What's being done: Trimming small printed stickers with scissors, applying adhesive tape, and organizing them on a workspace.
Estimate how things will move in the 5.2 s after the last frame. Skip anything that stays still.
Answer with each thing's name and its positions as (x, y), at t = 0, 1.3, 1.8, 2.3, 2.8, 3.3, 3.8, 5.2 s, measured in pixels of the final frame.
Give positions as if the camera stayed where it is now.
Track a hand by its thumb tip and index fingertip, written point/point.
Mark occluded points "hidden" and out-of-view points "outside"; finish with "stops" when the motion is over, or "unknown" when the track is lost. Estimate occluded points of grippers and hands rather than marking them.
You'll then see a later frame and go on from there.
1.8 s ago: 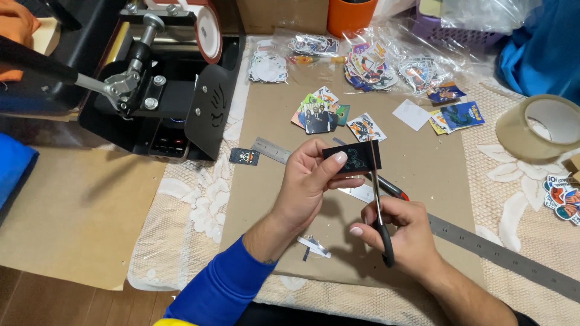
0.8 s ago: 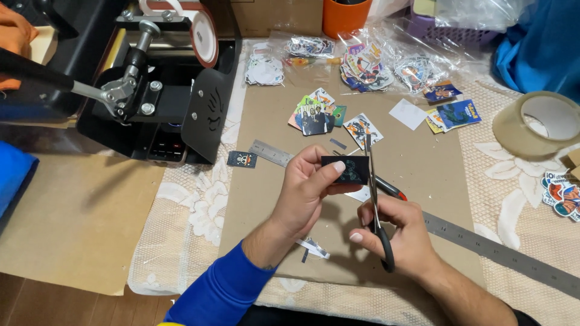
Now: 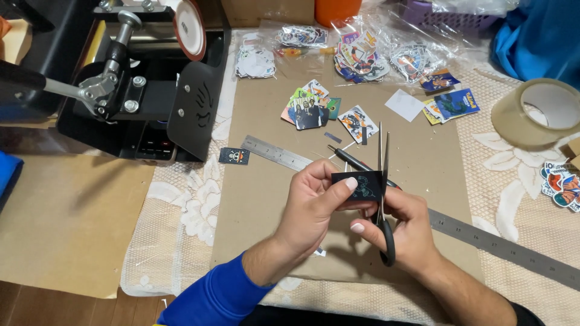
black printed sticker: (358, 187) (371, 182) (365, 178) (375, 181) (375, 180) (370, 177) (360, 167) (379, 196)
black-handled scissors: (382, 197) (416, 182) (414, 176) (398, 193) (398, 192) (395, 191) (387, 196) (397, 194)
left hand: (354, 181)/(341, 189) (371, 185)/(367, 184) (384, 178)/(377, 172) (384, 181)/(379, 186) (382, 181)/(377, 186) (384, 177)/(378, 180) (372, 170)/(365, 165) (388, 182)/(366, 201)
right hand: (354, 224)/(365, 216) (380, 198)/(386, 198) (376, 200)/(384, 197) (360, 220)/(375, 210) (360, 218)/(376, 209) (360, 218)/(377, 212) (352, 227)/(374, 220) (370, 230)/(379, 219)

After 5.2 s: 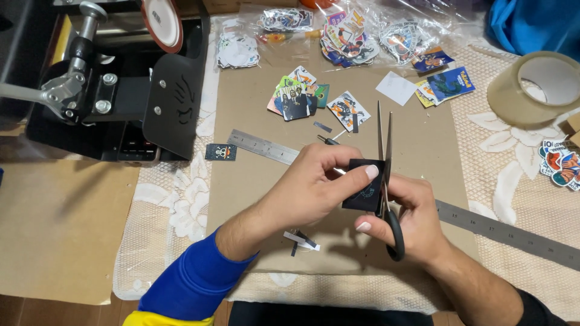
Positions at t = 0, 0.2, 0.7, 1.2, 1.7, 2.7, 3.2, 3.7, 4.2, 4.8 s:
black printed sticker: (364, 186) (367, 186) (351, 191) (328, 197) (326, 197) (350, 190) (366, 200) (363, 197) (362, 196) (346, 188)
black-handled scissors: (385, 181) (386, 181) (379, 192) (363, 200) (360, 203) (392, 169) (385, 193) (381, 190) (380, 190) (372, 193)
left hand: (374, 170)/(352, 191) (372, 172)/(366, 188) (364, 178)/(363, 201) (346, 190)/(350, 197) (340, 192)/(347, 195) (355, 180)/(350, 185) (361, 184)/(366, 188) (359, 182)/(365, 185) (358, 181)/(359, 187) (353, 174)/(351, 178)
right hand: (358, 221)/(368, 208) (354, 219)/(369, 209) (353, 232)/(372, 219) (344, 252)/(366, 236) (341, 252)/(365, 239) (363, 190)/(367, 194) (356, 240)/(360, 220) (351, 236)/(358, 215) (346, 235)/(361, 222) (341, 240)/(364, 230)

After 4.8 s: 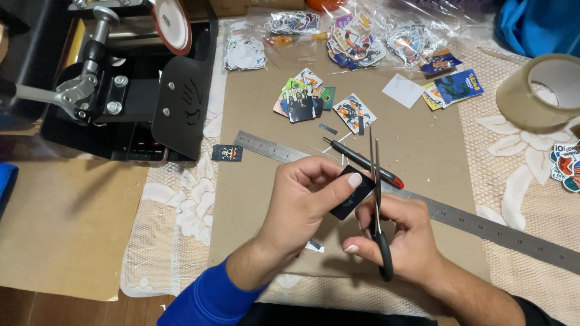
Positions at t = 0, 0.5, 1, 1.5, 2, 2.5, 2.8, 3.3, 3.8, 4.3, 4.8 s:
black printed sticker: (351, 192) (341, 193) (341, 193) (338, 191) (338, 190) (333, 189) (333, 189) (355, 192) (357, 185) (359, 187) (351, 181)
black-handled scissors: (377, 197) (370, 207) (369, 208) (368, 206) (367, 205) (363, 205) (364, 202) (406, 179) (384, 194) stops
left hand: (358, 177)/(356, 182) (355, 182)/(349, 184) (354, 182)/(350, 185) (353, 181)/(347, 185) (354, 179)/(348, 183) (351, 179)/(346, 186) (353, 179)/(350, 184) (367, 199)/(365, 185) (368, 179)/(359, 197) (372, 182)/(366, 192) (368, 177)/(370, 176)
right hand: (345, 243)/(369, 234) (344, 254)/(366, 239) (345, 257)/(365, 241) (342, 256)/(366, 241) (342, 252)/(366, 241) (337, 249)/(363, 242) (338, 244)/(364, 239) (372, 201)/(376, 209) (353, 220)/(369, 223) (355, 216)/(368, 219) (352, 218)/(373, 228)

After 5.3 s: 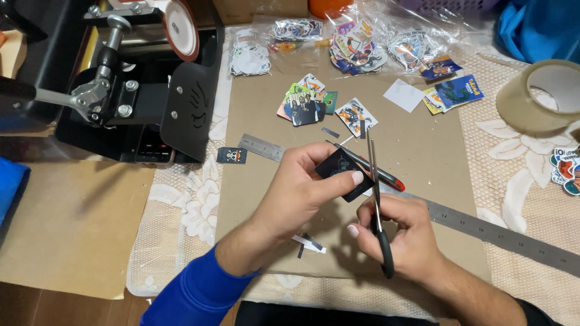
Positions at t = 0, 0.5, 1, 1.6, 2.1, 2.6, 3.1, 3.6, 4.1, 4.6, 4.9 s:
black printed sticker: (344, 175) (339, 171) (353, 181) (364, 186) (368, 199) (366, 198) (363, 196) (355, 185) (347, 173) (347, 172) (348, 202)
black-handled scissors: (377, 197) (370, 200) (385, 199) (409, 188) (386, 195) (385, 192) (384, 193) (380, 194) (377, 195) (379, 192) (395, 164)
left hand: (361, 176)/(358, 174) (354, 175)/(341, 178) (369, 183)/(366, 180) (367, 179)/(369, 174) (372, 182)/(369, 192) (373, 181)/(370, 193) (371, 179)/(363, 188) (367, 175)/(363, 176) (366, 169)/(365, 171) (367, 170)/(367, 167) (346, 203)/(348, 199)
right hand: (351, 226)/(369, 233) (345, 228)/(362, 236) (355, 229)/(368, 232) (370, 203)/(376, 211) (354, 234)/(366, 222) (351, 233)/(366, 219) (349, 231)/(363, 218) (346, 233)/(371, 229) (343, 233)/(368, 232) (344, 229)/(366, 229) (394, 199)/(397, 169)

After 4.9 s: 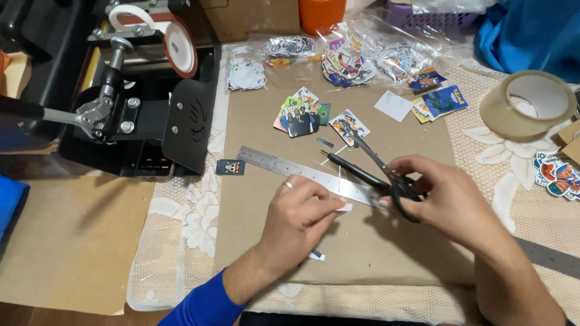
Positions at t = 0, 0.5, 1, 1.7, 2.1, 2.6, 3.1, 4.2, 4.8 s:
black printed sticker: (343, 207) (341, 214) (335, 217) stops
black-handled scissors: (387, 170) (414, 166) (414, 166) (414, 166) (414, 166) (414, 166) (414, 166) (414, 166) (444, 159)
roll of clear packing tape: (527, 106) (536, 104) (532, 82) (292, 195) (303, 191) (298, 202) (308, 204) (311, 241) (306, 245)
left hand: (341, 208)/(343, 204) (348, 229)/(343, 209) (329, 226)/(328, 199) (287, 208)/(284, 187) (292, 203)/(294, 187) (289, 209)/(300, 204) (293, 199)/(297, 195) (303, 225)/(308, 241) (288, 214)/(305, 215)
right hand: (387, 203)/(389, 174) (475, 134)/(490, 108) (510, 108)/(532, 88) (320, 218)/(323, 206) (322, 222)/(323, 205) (315, 234)/(321, 216) (314, 234)/(320, 209) (388, 198)/(386, 178) (455, 190)/(444, 164)

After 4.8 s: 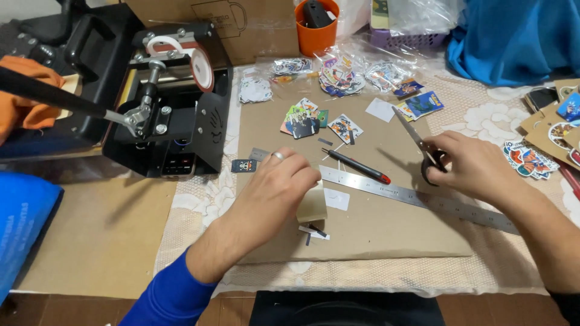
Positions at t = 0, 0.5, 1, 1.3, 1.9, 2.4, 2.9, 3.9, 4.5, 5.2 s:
black-handled scissors: (422, 146) (384, 165) (438, 159) (429, 177) (401, 179) (353, 161) (348, 159) (346, 159) (345, 157) (344, 150)
roll of clear packing tape: (311, 199) (306, 188) (307, 191) (306, 188) (305, 186) (305, 193) (305, 193) (305, 190) stops
left hand: (295, 184)/(309, 183) (302, 161)/(311, 152) (296, 167)/(305, 160) (293, 163)/(302, 157) (291, 165)/(300, 163) (305, 156)/(305, 163) (306, 157)/(305, 162) (253, 215)/(248, 206) (237, 211)/(237, 204) (299, 163)/(300, 161)
right hand: (434, 171)/(423, 151) (395, 199)/(392, 163) (431, 188)/(454, 166) (438, 191)/(445, 182) (416, 213)/(417, 180) (367, 194)/(364, 164) (359, 194)/(360, 165) (362, 173)/(362, 163) (359, 175)/(363, 160) (366, 154)/(361, 147)

